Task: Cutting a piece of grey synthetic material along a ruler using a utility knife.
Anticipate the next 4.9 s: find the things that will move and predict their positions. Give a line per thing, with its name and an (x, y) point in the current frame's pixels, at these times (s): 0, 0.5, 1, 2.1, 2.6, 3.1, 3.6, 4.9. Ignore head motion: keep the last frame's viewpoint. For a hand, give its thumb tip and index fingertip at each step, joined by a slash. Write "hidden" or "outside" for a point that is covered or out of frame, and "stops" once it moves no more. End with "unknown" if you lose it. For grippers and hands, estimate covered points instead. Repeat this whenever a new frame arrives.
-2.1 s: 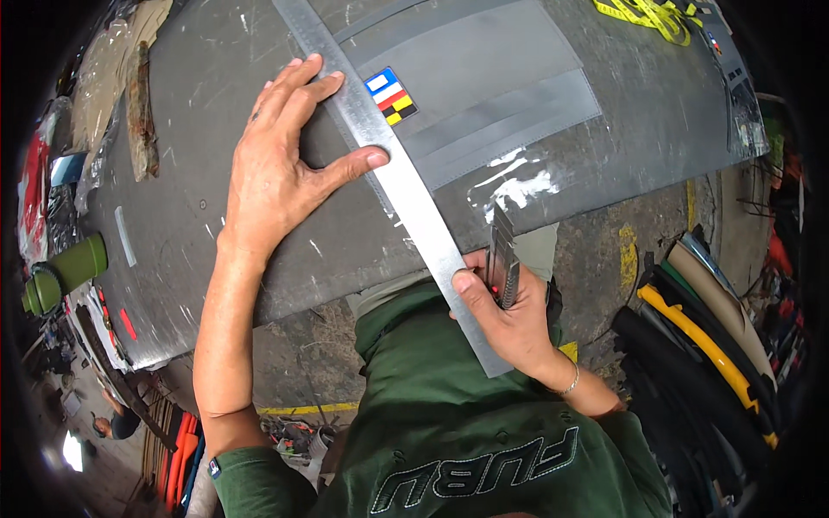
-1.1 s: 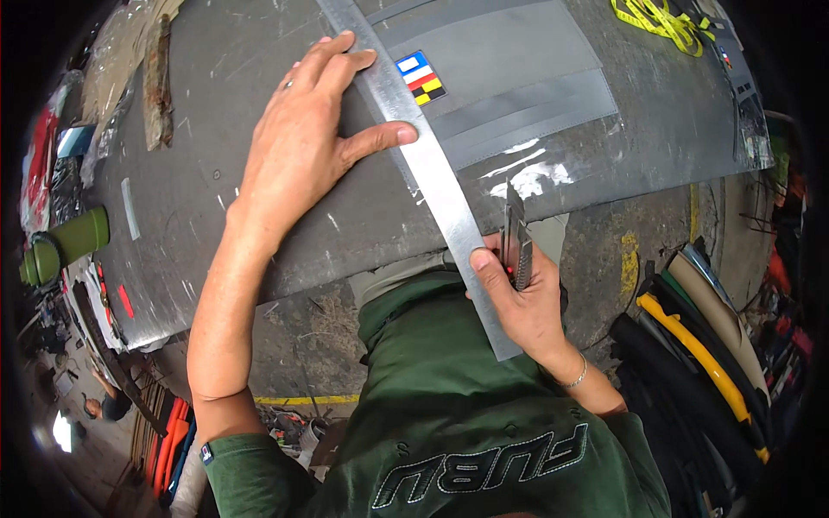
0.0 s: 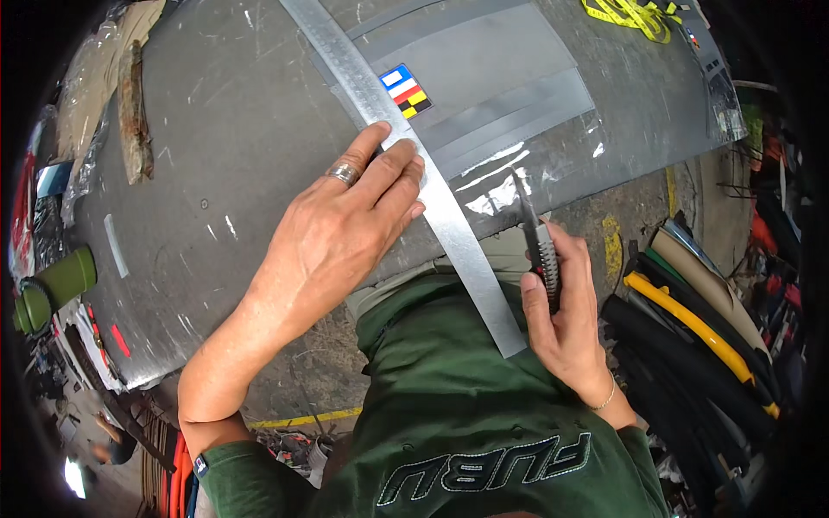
long steel ruler: (414, 162) (416, 158) (416, 162) (418, 159) (419, 162) (427, 176) (426, 181) (438, 185)
grey and red utility knife: (539, 246) (472, 207) (469, 207) (469, 204) (473, 206) (629, 204) hidden (430, 135)
left hand: (416, 209)/(423, 169) (409, 216)/(427, 175) (404, 219)/(429, 175) (402, 226)/(432, 178) (402, 224)/(434, 179) (397, 227)/(432, 178) (397, 224)/(429, 172) (398, 231)/(436, 181)
right hand: (529, 274)/(545, 219) (506, 267)/(495, 186) (503, 270)/(487, 188) (522, 275)/(484, 190) (525, 277)/(486, 194) (690, 330)/(605, 117) (494, 34)/outside (375, 10)/(354, 32)

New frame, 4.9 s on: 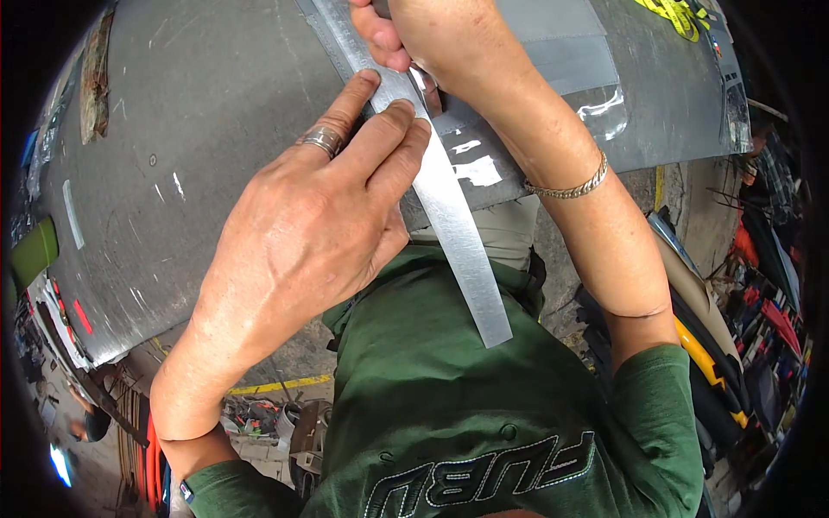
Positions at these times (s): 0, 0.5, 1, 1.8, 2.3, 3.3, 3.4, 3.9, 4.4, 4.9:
long steel ruler: (425, 140) (423, 141) (429, 140) (426, 139) (426, 146) (404, 153) (402, 150) (394, 122) (617, 112) (620, 102)
grey and red utility knife: (421, 80) (421, 81) (428, 80) (428, 96) (420, 82) (634, 127) (634, 145) (508, 261) (652, 257) (621, 216)
grey synthetic panel with flag patch: (551, 45) (551, 45) (551, 45) (551, 45) (551, 45) (551, 45) (551, 45) (551, 45) (394, 33) (388, 48)
left hand: (370, 194)/(423, 135) (369, 196)/(423, 134) (370, 197)/(423, 134) (370, 196)/(426, 130) (369, 194)/(422, 131) (389, 199)/(406, 165) (394, 201)/(410, 166) (376, 177)/(379, 121) (370, 129)/(366, 87) (347, 129)/(326, 77)
right hand: outside outside outside outside outside (688, 177)/(677, 129) (659, 214)/(647, 178) (466, 274)/(497, 267) (621, 247)/(635, 255) (607, 230)/(643, 176)

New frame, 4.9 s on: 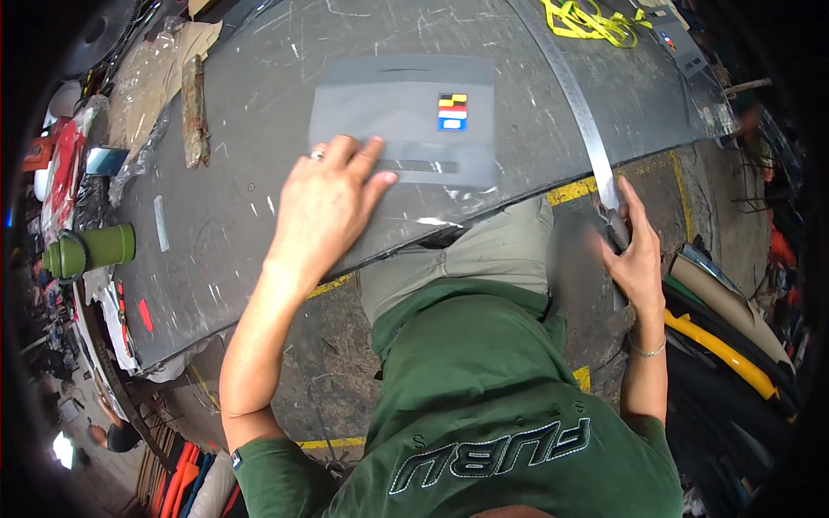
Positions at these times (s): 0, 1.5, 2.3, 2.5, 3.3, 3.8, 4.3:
long steel ruler: (587, 127) (414, 170) (413, 169) (404, 160) (412, 169) (410, 164) (386, 135)
grey and red utility knife: (614, 223) (458, 267) (456, 266) (457, 270) (461, 263) (461, 259) (469, 268)
grey synthetic panel with flag patch: (404, 120) (464, 119) stops
left hand: (386, 175)/(371, 143) (407, 170)/(366, 96) (401, 166)/(366, 98) (399, 168)/(370, 97) (396, 170)/(369, 97) (397, 167)/(365, 95) (409, 177)/(364, 105)
right hand: (605, 239)/(623, 182) (465, 281)/(467, 214) (473, 282)/(462, 213) (477, 281)/(464, 217) (469, 281)/(463, 212) (470, 281)/(463, 217) (477, 284)/(467, 221)

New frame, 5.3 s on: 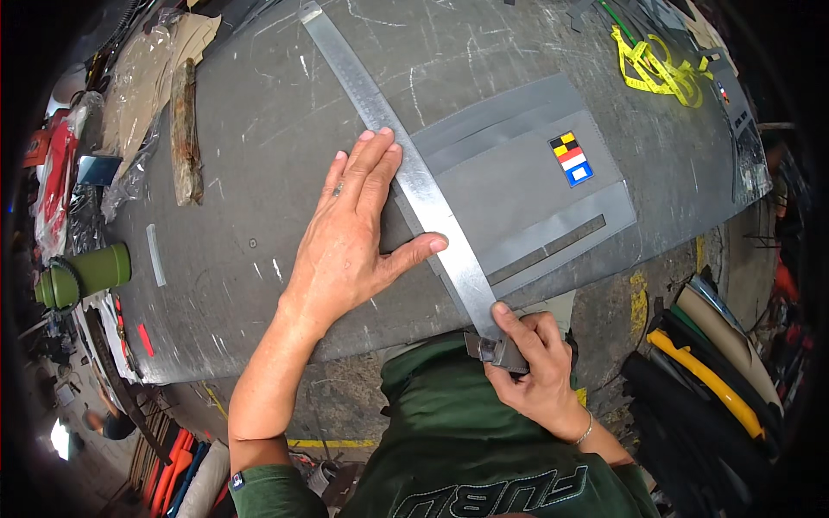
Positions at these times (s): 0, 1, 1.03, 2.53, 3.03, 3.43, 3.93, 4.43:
long steel ruler: (418, 185) (427, 195) (427, 194) (439, 214) (441, 217) (444, 219) (448, 222) (457, 239)
grey and red utility knife: (497, 352) (501, 344) (501, 344) (453, 186) (452, 180) (454, 184) (457, 189) (433, 151)
left hand: (442, 248)/(397, 148) (443, 240)/(410, 159) (444, 240)/(411, 161) (449, 240)/(423, 172) (448, 242)/(424, 173) unknown
right hand: (500, 359)/(502, 305) (498, 352)/(504, 301) (498, 352)/(505, 301) (488, 241)/(471, 166) (500, 229)/(462, 161) (503, 237)/(462, 167) (495, 227)/(461, 163) (541, 33)/(539, 59)

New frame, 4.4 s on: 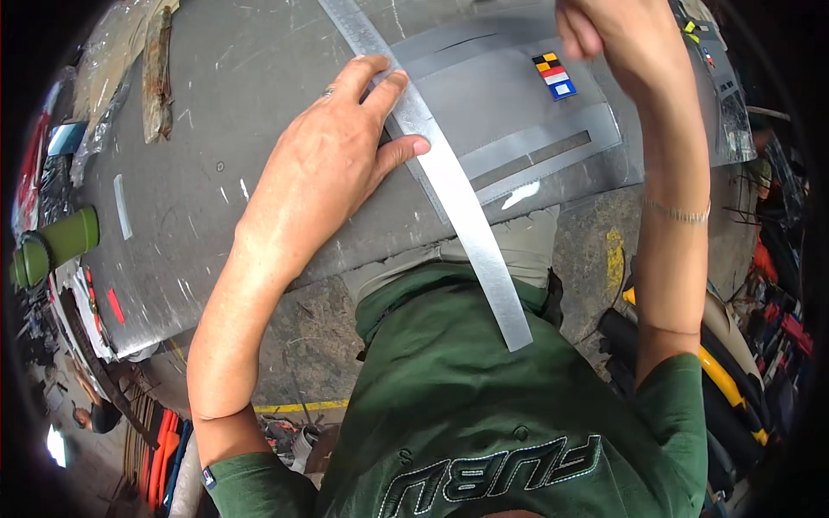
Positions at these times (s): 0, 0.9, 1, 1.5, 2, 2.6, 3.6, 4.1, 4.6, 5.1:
long steel ruler: (434, 149) (429, 152) (431, 150) (431, 149) (420, 141) (423, 140) (428, 138) (433, 143) (422, 141) (431, 102)
grey and red utility knife: (409, 63) (379, 34) (383, 32) (385, 34) (381, 41) (388, 45) (389, 42) (388, 37) hidden (538, 272)
left hand: (427, 144)/(402, 78) (423, 147)/(396, 83) (424, 147)/(399, 82) (427, 147)/(401, 84) (423, 151)/(400, 82) (424, 151)/(401, 82) (430, 149)/(408, 81) (429, 145)/(405, 81) (421, 142)/(395, 79) (405, 123)/(327, 47)

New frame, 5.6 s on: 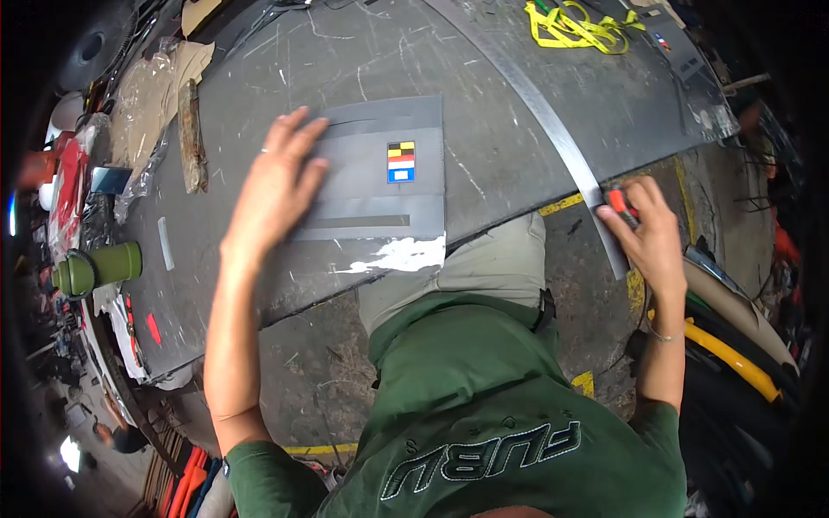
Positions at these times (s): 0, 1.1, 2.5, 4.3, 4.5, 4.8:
grey and red utility knife: (622, 207) (540, 102) (497, 109) outside outside (580, 66)
grey synthetic panel with flag patch: (367, 168) (378, 189) (392, 195) (362, 187) (333, 224) (333, 231)
left hand: (323, 162)/(324, 121) (379, 153)/(369, 129) (279, 89)/(299, 88) (307, 150)/(298, 119) (304, 152)/(302, 122) (312, 161)/(307, 135)
right hand: (608, 210)/(635, 203) (515, 119)/(520, 107) (465, 115)/(472, 99) outside outside (596, 79)/(567, 62)

